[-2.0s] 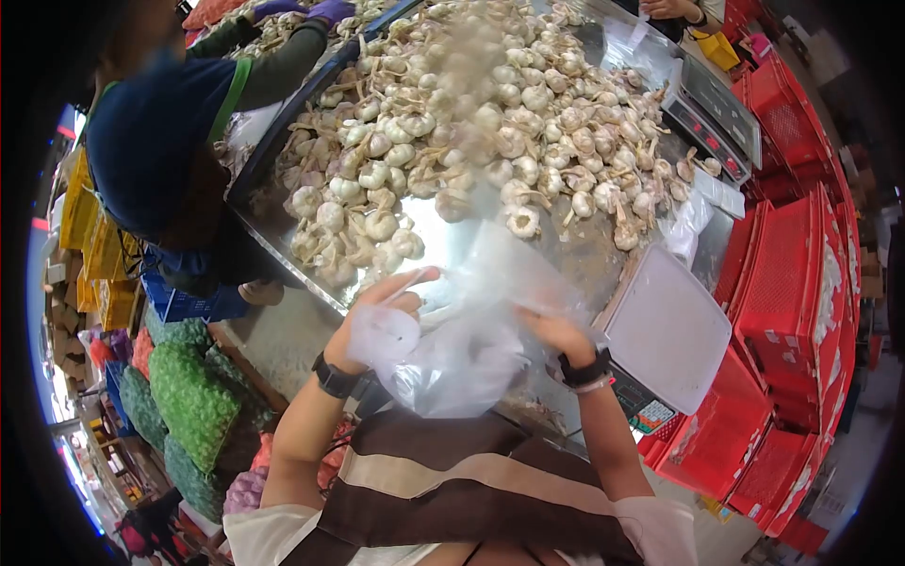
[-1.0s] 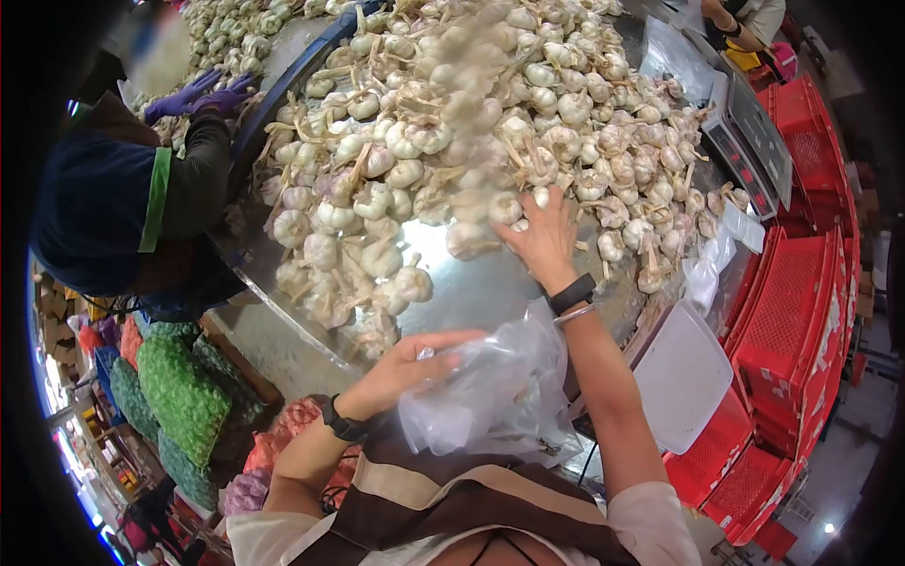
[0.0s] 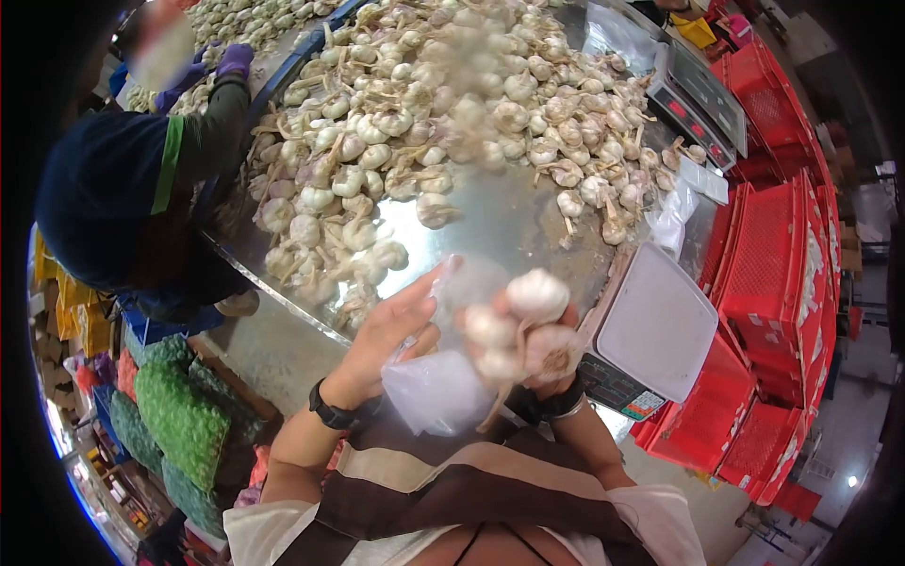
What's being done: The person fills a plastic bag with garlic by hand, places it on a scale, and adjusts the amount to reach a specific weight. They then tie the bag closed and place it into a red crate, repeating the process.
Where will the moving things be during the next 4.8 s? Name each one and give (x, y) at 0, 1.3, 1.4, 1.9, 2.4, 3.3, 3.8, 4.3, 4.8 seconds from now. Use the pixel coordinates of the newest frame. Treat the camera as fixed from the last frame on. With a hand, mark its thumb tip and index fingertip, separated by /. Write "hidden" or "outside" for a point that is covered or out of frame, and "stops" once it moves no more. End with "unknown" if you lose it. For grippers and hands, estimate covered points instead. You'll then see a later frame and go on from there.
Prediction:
clear plastic bag: (471, 300) (417, 337) (412, 330) (414, 333) (410, 325) (380, 320) (377, 317) (382, 324) (381, 341)
clear plastic bag: (436, 392) (353, 443) (353, 437) (359, 433) (353, 413) (338, 423) (326, 411) (336, 422) (336, 441)
handful of garlic bulbs: hidden (432, 196) (432, 200) (434, 207) (489, 252) (405, 335) hidden hidden hidden
white garlic bulb: hidden hidden hidden hidden hidden (348, 190) (376, 188) (389, 224) (372, 249)
left hand: (431, 302)/(451, 269) (377, 405)/(420, 340) (374, 399)/(419, 335) (377, 385)/(412, 322) (336, 334)/(372, 275) (324, 353)/(350, 275) (321, 353)/(349, 285) (331, 366)/(362, 294) (324, 385)/(348, 312)
right hand: (573, 288)/(519, 299) (451, 254)/(446, 222) (435, 228)/(435, 187) (435, 231)/(416, 193) (547, 242)/(484, 220) (399, 359)/(382, 311) (391, 203)/(388, 174) (434, 211)/(408, 204) (388, 265)/(389, 233)

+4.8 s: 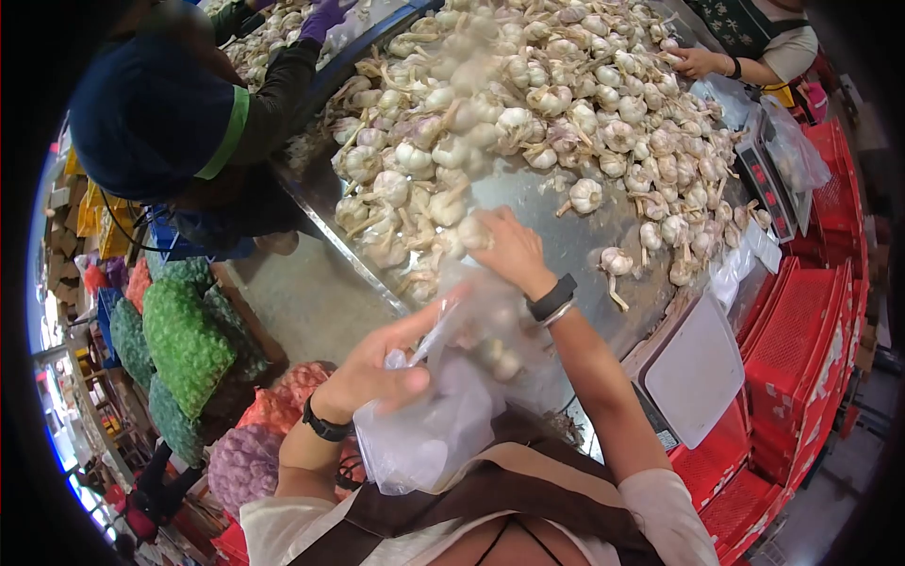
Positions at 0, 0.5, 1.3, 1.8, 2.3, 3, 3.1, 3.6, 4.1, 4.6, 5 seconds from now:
clear plastic bag: (495, 337) (521, 375) (737, 409) (735, 418) (735, 418) (752, 434) (755, 434) (738, 446) (743, 450) (745, 454) (748, 447)
clear plastic bag: (421, 436) (455, 471) (657, 509) (672, 437) (661, 433) (735, 466) (733, 473) (703, 471) (718, 459) (714, 460) (690, 437)
white garlic bulb: (478, 231) (559, 426) hidden hidden hidden hidden hidden hidden hidden hidden hidden
left hand: (432, 376)/(457, 296) (479, 425)/(492, 314) (730, 476)/(766, 382) (713, 418)/(746, 371) (709, 407)/(705, 389) (760, 445)/(768, 421) (754, 456)/(777, 419) (745, 445)/(743, 438) (726, 440)/(736, 449) (739, 433)/(747, 433) (729, 441)/(740, 450)
right hand: (475, 249)/(482, 216) (541, 376)/(501, 340) (729, 407)/(740, 398) (605, 469)/(605, 455) (586, 457)/(592, 439) (762, 461)/(776, 454) (772, 466)/(783, 461) (746, 449)/(749, 439) (728, 434)/(742, 431) (744, 450)/(749, 440) (734, 432)/(743, 431)

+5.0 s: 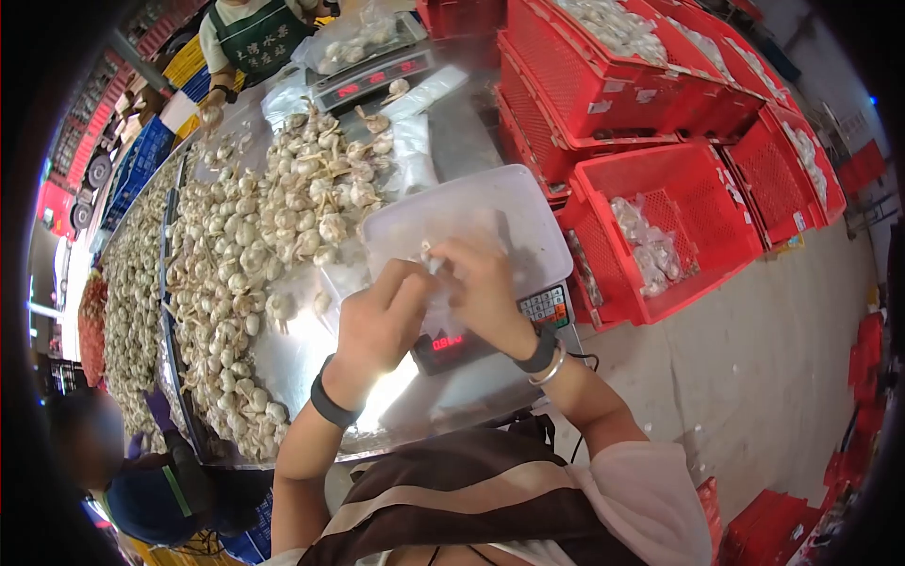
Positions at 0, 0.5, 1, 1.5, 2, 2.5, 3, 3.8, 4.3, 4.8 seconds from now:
clear plastic bag: (445, 255) (442, 257) (449, 266) (439, 273) (435, 266) (513, 292) (694, 226) (664, 261) (664, 261) hidden
clear plastic bag: (409, 338) (387, 351) (428, 324) (418, 327) (435, 348) (463, 380) (554, 267) (501, 235) (339, 390) (323, 361)
left hand: (409, 295)/(425, 281) (385, 324)/(383, 322) (430, 255)/(429, 255) (419, 258)/(415, 261) (412, 292)/(404, 293) (497, 269)/(495, 273) (478, 205)/(471, 207) (451, 220)/(425, 212) (278, 401)/(263, 389) (302, 400)/(330, 392)
right hand: (441, 264)/(436, 252) (513, 186)/(513, 200) (436, 252)/(428, 246) (435, 269)/(424, 263) (451, 229)/(468, 232) (508, 248)/(493, 237) (704, 226)/(700, 220) (584, 242)/(554, 223) (364, 382)/(353, 382) (325, 361)/(317, 354)

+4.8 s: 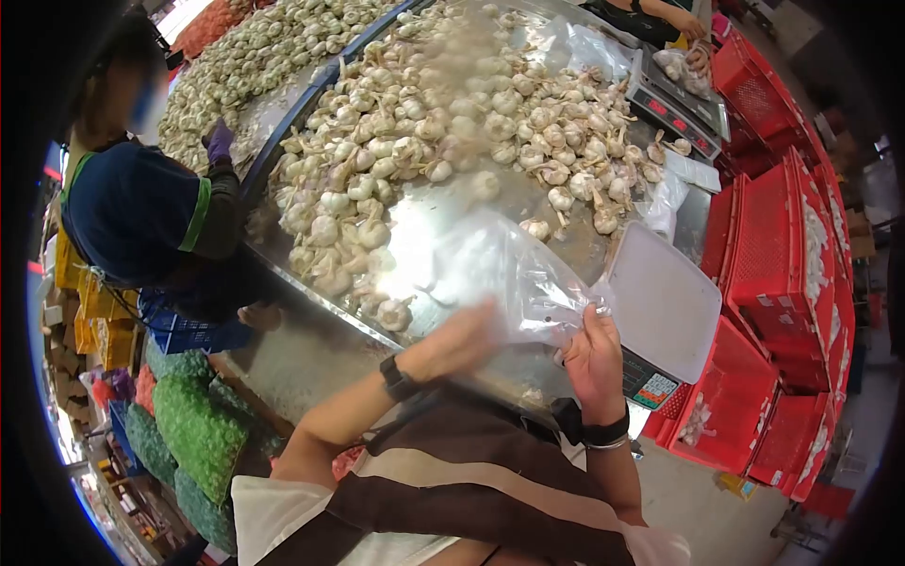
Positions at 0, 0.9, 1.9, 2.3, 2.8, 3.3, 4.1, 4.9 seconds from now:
clear plastic bag: (516, 280) (393, 253) (453, 271) stops
handful of garlic bulbs: hidden hidden (508, 203) (473, 290) (491, 305) (491, 305) (491, 305) hidden
handful of garlic bulbs: hidden hidden hidden hidden (447, 144) (452, 166) (488, 255) (461, 269)
left hand: (488, 299)/(504, 312) (312, 226)/(299, 214) (415, 250)/(427, 251) (395, 252)/(403, 250) (397, 245)/(383, 227) (409, 118)/(424, 106) (219, 367)/(231, 369) (432, 300)/(393, 231)
right hand: (588, 306)/(577, 291) (495, 248)/(489, 248) (518, 158)/(462, 161) (459, 282)/(474, 262) (428, 182)/(436, 139) (453, 201)/(446, 158) (521, 240)/(487, 218) (491, 242)/(465, 229)

